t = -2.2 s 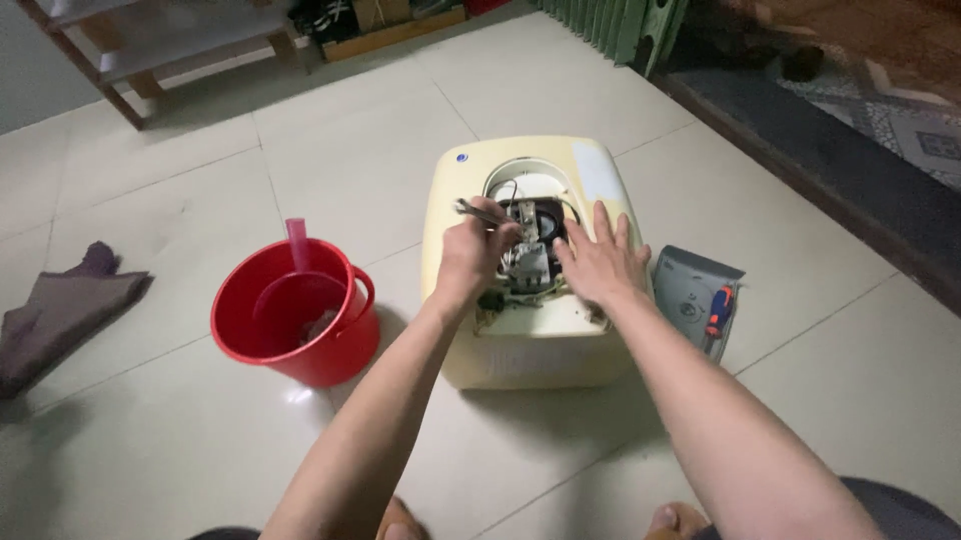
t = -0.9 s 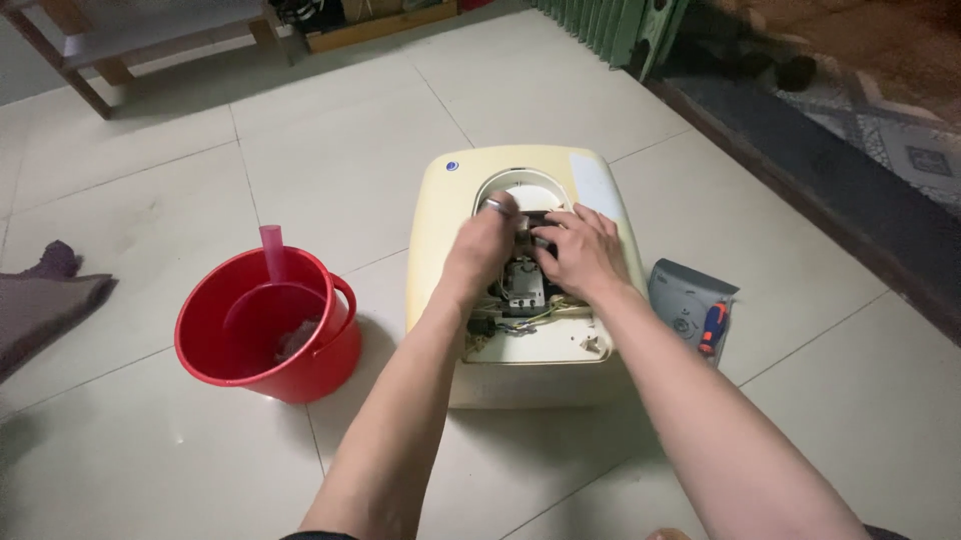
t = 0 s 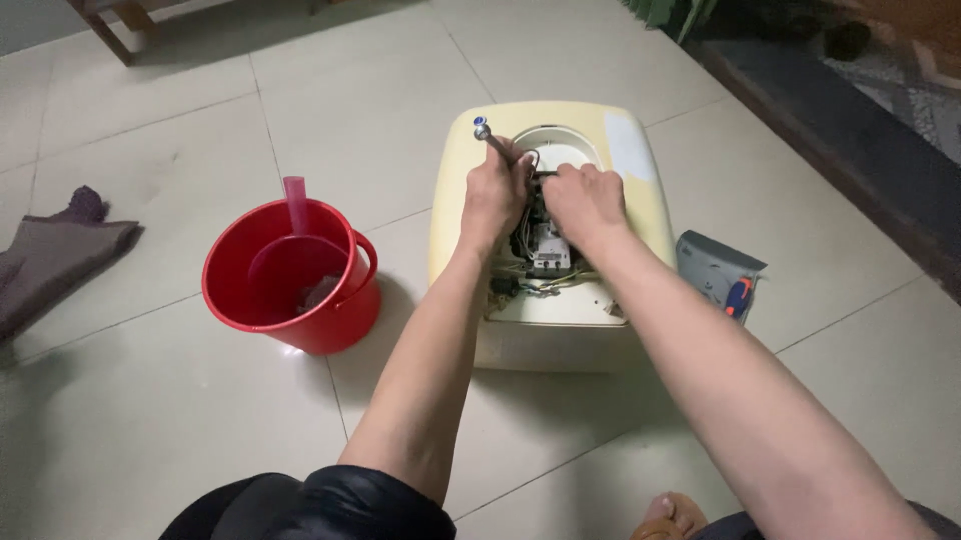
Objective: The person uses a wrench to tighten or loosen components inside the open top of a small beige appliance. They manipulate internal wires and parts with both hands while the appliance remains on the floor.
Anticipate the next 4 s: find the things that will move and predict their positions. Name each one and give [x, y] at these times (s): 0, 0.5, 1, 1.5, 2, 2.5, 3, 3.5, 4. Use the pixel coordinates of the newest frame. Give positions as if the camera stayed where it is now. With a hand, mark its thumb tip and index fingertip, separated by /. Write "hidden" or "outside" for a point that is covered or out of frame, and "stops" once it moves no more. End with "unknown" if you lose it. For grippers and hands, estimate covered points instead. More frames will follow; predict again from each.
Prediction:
metal wrench: [502, 148] [501, 147] [500, 147] [507, 158] [501, 156] [506, 159] [534, 181] [545, 189] [555, 176]
left hand: [530, 160]/[516, 160] [528, 158]/[515, 159] [527, 158]/[515, 158] [536, 170]/[527, 166] [532, 176]/[526, 163] [533, 181]/[530, 166] [549, 202]/[553, 185] [549, 199]/[555, 190] [550, 194]/[554, 182]
right hand: [567, 197]/[564, 198] [568, 198]/[561, 197] [571, 208]/[566, 199] [592, 204]/[580, 179] [574, 216]/[557, 204] [569, 213]/[558, 197] [569, 217]/[568, 188] stops

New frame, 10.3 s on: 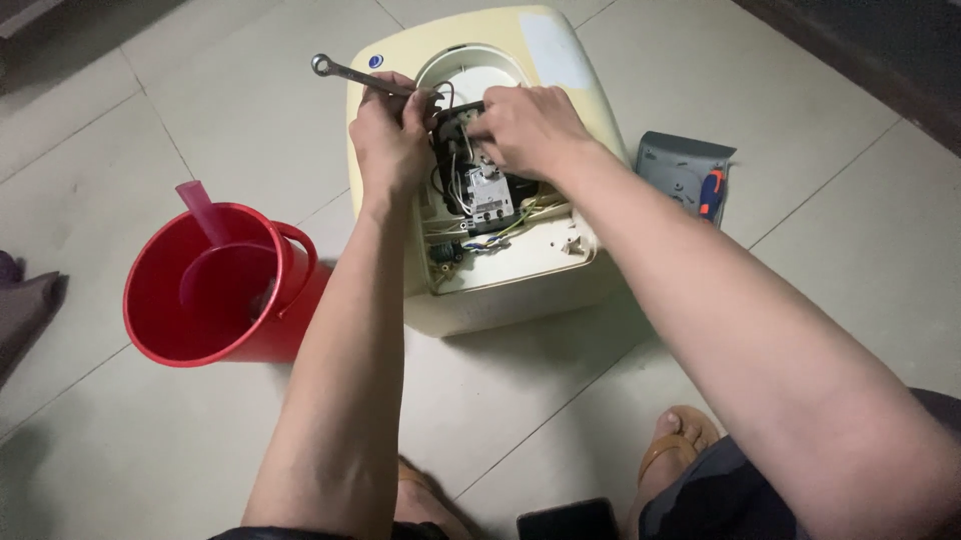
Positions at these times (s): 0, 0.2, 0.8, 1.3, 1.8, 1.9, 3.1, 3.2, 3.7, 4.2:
metal wrench: [375, 83] [376, 82] [379, 85] [415, 97] [444, 103] [465, 99] [461, 104] [457, 101] [459, 99] [475, 104]
left hand: [417, 99]/[410, 90] [418, 99]/[412, 92] [422, 97]/[416, 89] [450, 110]/[444, 102] [467, 130]/[465, 118] [471, 133]/[468, 122] [461, 125]/[458, 112] [463, 126]/[455, 111] [463, 129]/[457, 112] [469, 129]/[470, 117]
right hand: [482, 143]/[469, 133] [488, 149]/[481, 147] [495, 138]/[486, 130] [506, 128]/[497, 133] [504, 132]/[498, 131] [504, 133]/[502, 133] [504, 136]/[489, 118] stops

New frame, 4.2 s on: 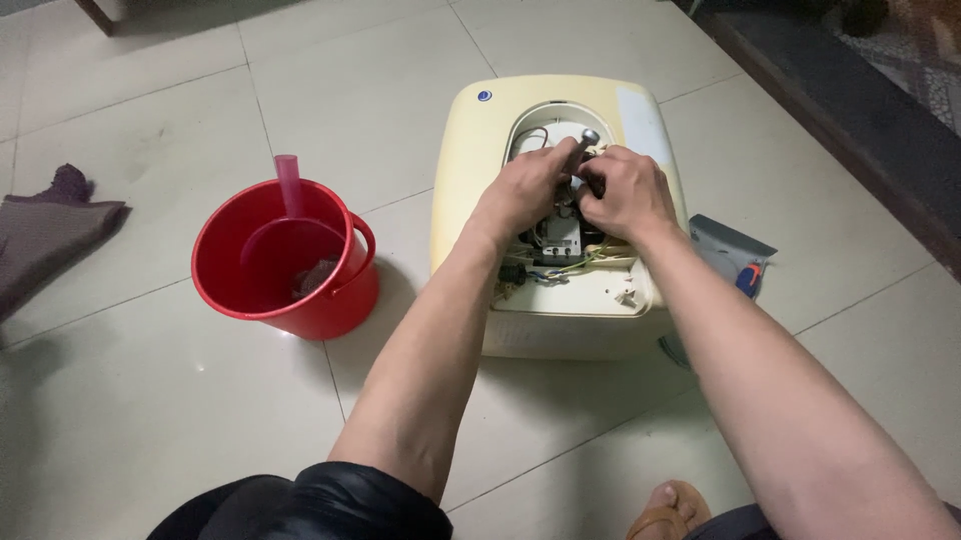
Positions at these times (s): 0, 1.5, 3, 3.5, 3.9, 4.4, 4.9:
metal wrench: [577, 156] [539, 136] [536, 135] [533, 131] [529, 133] [525, 128] [539, 139]
left hand: [565, 175]/[569, 166] [557, 165]/[554, 152] [541, 158]/[538, 153] [542, 159]/[541, 151] [539, 158]/[538, 151] [539, 150]/[537, 145] [556, 170]/[549, 156]
right hand: [586, 187]/[581, 173] [576, 195]/[577, 195] [579, 197]/[577, 181] [577, 198]/[578, 172] [575, 198]/[563, 172] [575, 202]/[563, 183] [580, 192]/[577, 170]

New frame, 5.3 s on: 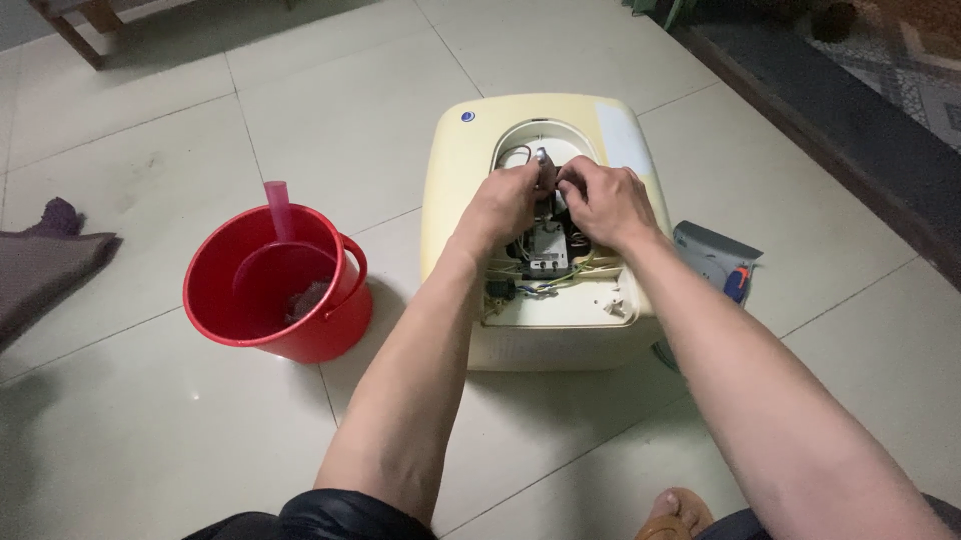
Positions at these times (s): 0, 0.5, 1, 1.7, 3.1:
metal wrench: [542, 171] [543, 170] [527, 161] [513, 159] [501, 153]
left hand: [540, 195]/[538, 188] [545, 195]/[540, 183] [542, 192]/[539, 180] [529, 181]/[529, 175] [517, 173]/[517, 164]
right hand: [567, 188]/[565, 182] [565, 210]/[560, 192] [564, 212]/[562, 198] [562, 208]/[557, 198] [547, 210]/[541, 194]

